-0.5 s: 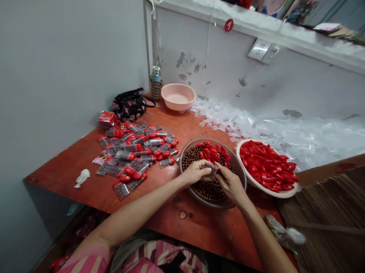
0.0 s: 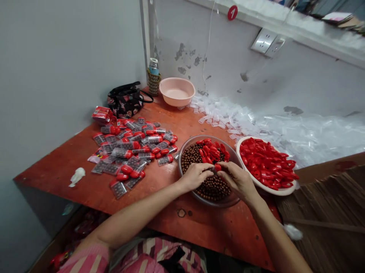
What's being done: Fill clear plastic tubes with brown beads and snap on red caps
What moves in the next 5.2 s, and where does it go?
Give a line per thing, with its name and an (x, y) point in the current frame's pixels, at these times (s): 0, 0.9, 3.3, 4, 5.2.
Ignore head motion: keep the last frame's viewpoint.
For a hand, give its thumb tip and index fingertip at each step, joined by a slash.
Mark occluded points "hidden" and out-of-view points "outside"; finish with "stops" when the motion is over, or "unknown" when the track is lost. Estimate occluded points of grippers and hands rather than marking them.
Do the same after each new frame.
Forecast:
clear plastic tube: hidden hidden hidden (202, 173) (212, 169)
left hand: (213, 172)/(219, 170) (214, 172)/(218, 167) (185, 154)/(193, 150) (184, 155)/(192, 146) (211, 174)/(217, 168)
right hand: (222, 173)/(219, 165) (234, 174)/(228, 167) (224, 127)/(225, 124) (201, 177)/(198, 170) (218, 174)/(215, 163)

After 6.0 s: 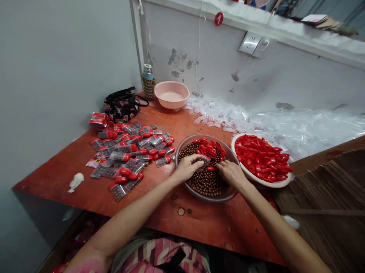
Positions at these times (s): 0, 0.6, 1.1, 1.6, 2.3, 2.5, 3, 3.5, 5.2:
clear plastic tube: (203, 159) (200, 161) (203, 164) (203, 165) (199, 162) (203, 170) (202, 166) hidden hidden
red plastic cap: hidden (212, 161) (210, 164) (209, 164) (207, 161) (212, 169) (208, 163) hidden hidden
left hand: (205, 163)/(208, 159) (202, 159)/(205, 157) (205, 164)/(209, 161) (204, 168)/(210, 164) (203, 166)/(209, 160) (207, 173)/(212, 168) (204, 166)/(209, 162) (146, 172)/(139, 157) (197, 107)/(191, 103)
right hand: (221, 169)/(216, 168) (209, 164)/(211, 160) (211, 172)/(205, 163) (213, 169)/(207, 161) (225, 170)/(218, 161) (218, 169)/(210, 165) (212, 159)/(202, 163) (204, 188)/(205, 180) (233, 107)/(235, 108)

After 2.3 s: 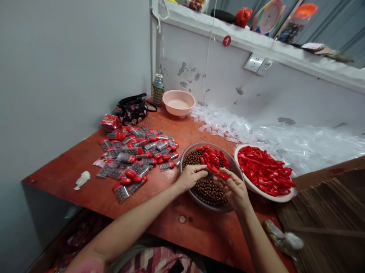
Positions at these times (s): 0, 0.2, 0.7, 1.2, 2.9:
clear plastic tube: (204, 169) (208, 178) (207, 173) hidden hidden
red plastic cap: (212, 168) (217, 177) (213, 171) hidden hidden
left hand: (208, 173)/(213, 167) (211, 180)/(216, 175) (208, 174)/(213, 170) (152, 175)/(146, 160) (202, 115)/(196, 111)
right hand: (229, 178)/(222, 170) (223, 177)/(215, 172) (217, 167)/(207, 170) (207, 195)/(208, 188) (236, 118)/(238, 120)

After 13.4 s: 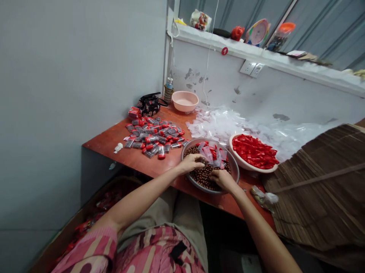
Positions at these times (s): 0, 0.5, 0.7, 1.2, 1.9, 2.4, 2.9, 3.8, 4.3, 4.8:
clear plastic tube: (200, 161) (199, 154) (195, 148) (202, 151) (203, 153) (202, 157) (202, 164) (201, 155) (198, 150) (163, 130)
red plastic cap: hidden hidden hidden (209, 158) (210, 154) (207, 156) (207, 163) (205, 152) (202, 146) hidden
left hand: (205, 165)/(208, 160) (202, 152)/(203, 149) (199, 148)/(199, 146) (203, 148)/(203, 148) (204, 153)/(206, 152) (204, 160)/(209, 157) (205, 166)/(210, 166) (204, 157)/(207, 155) (201, 150)/(202, 147) (166, 129)/(165, 124)
right hand: (212, 178)/(211, 179) (217, 159)/(215, 159) (205, 161)/(205, 161) (211, 160)/(207, 160) (209, 158)/(209, 153) (210, 160)/(206, 154) (211, 168)/(206, 160) (201, 163)/(208, 148) (205, 155)/(209, 140) (199, 144)/(198, 144)

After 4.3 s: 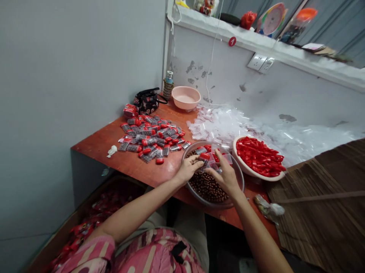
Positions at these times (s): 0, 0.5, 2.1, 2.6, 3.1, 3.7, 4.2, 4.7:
clear plastic tube: (201, 162) (162, 135) hidden hidden hidden hidden hidden hidden
left hand: (205, 162)/(206, 157) (164, 133)/(164, 127) (209, 169)/(211, 163) (208, 171)/(210, 164) (208, 172)/(210, 163) (207, 173)/(212, 167) stops
right hand: (209, 167)/(215, 150) (202, 151)/(200, 151) (216, 177)/(214, 173) unknown

